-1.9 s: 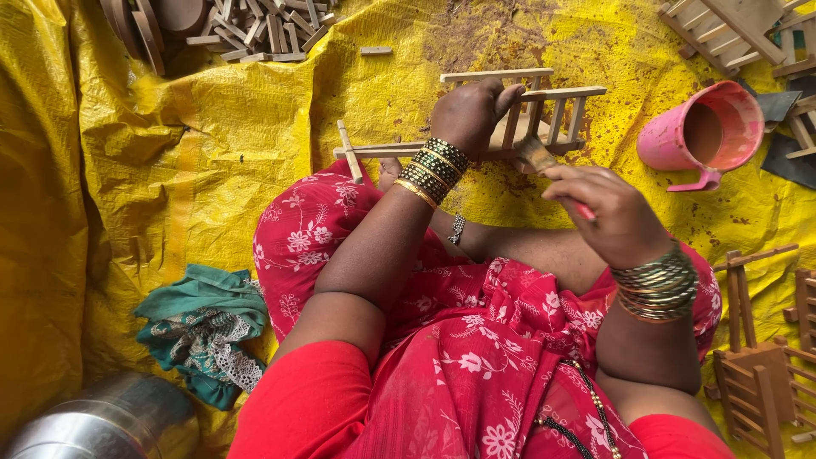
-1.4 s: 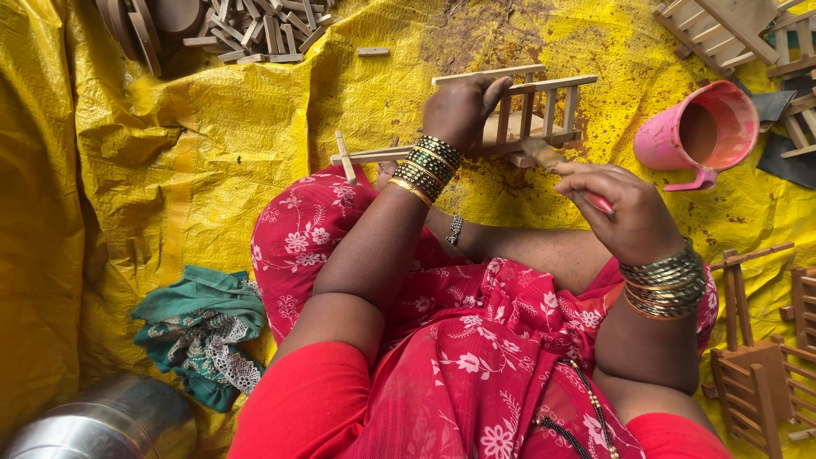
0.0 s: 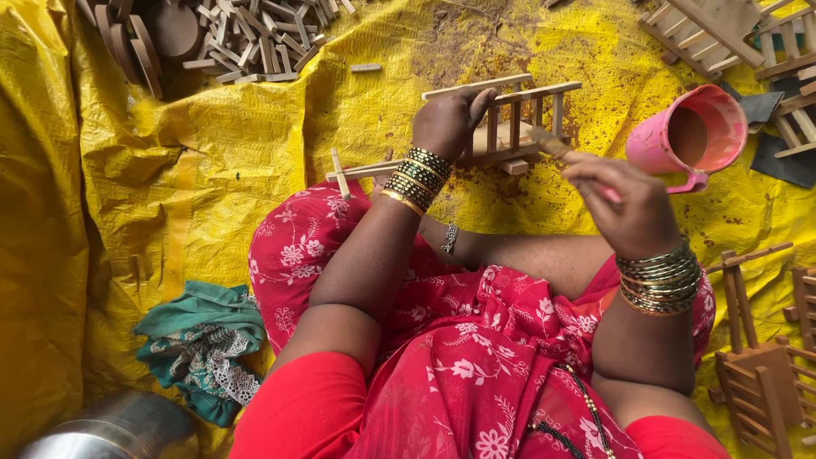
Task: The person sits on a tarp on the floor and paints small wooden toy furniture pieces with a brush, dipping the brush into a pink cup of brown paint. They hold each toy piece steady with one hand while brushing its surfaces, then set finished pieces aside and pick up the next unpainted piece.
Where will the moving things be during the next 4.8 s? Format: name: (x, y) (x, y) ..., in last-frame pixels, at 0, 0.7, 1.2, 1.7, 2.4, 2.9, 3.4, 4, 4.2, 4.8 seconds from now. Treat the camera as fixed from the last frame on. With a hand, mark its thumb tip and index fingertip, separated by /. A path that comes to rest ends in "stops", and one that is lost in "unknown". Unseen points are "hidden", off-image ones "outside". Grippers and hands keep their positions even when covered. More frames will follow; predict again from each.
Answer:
paintbrush with red-tipped handle: (574, 163) (590, 144) (585, 152) (578, 144) (577, 172) (574, 176) (582, 162) (601, 145) (580, 153) (619, 123)
right hand: (575, 185)/(571, 172) (583, 139)/(592, 135) (575, 150)/(584, 147) (578, 162)/(580, 150) (579, 191)/(575, 179) (577, 193)/(571, 181) (583, 180)/(581, 167) (605, 166)/(603, 156) (579, 167)/(577, 158) (634, 117)/(647, 120)

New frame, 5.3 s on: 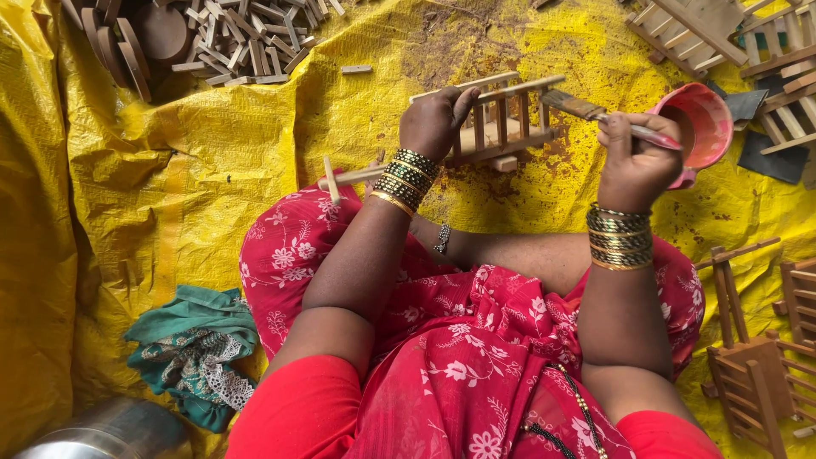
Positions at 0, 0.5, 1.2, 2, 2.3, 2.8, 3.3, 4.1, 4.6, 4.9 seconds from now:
paintbrush with red-tipped handle: (609, 120) (608, 121) (580, 140) (582, 125) (580, 127) (609, 122) (601, 131) (603, 121) (595, 135) (674, 111)
right hand: (620, 113)/(633, 119) (610, 115)/(624, 117) (578, 148)/(582, 137) (580, 126)/(590, 118) (573, 130)/(582, 122) (607, 118)/(616, 115) (591, 133)/(604, 127) (596, 119)/(608, 114) (579, 128)/(584, 126) (665, 106)/(671, 103)

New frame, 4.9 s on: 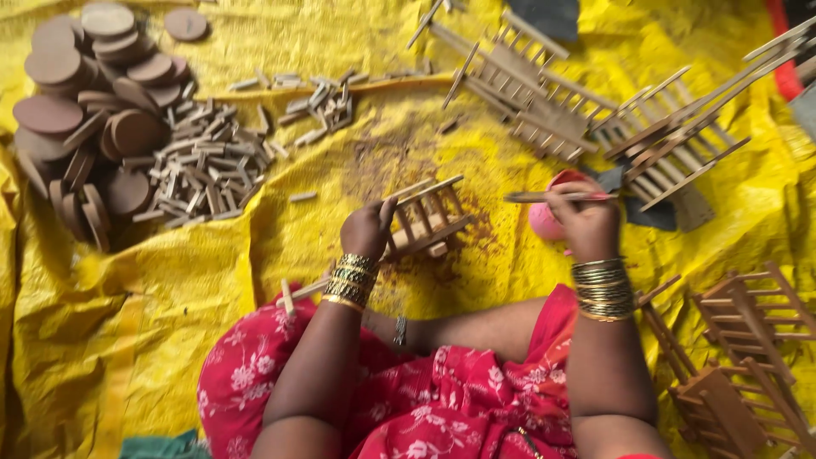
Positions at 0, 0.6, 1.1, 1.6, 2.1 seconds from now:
paintbrush with red-tipped handle: (558, 196) (591, 217) (580, 195) stops
left hand: (394, 200)/(390, 209) (381, 210)/(378, 222) (392, 192)/(385, 211) stops
right hand: (550, 193)/(554, 191) (583, 208)/(591, 206) (570, 187)/(575, 181) (567, 185)/(572, 186) (571, 191)/(574, 188)

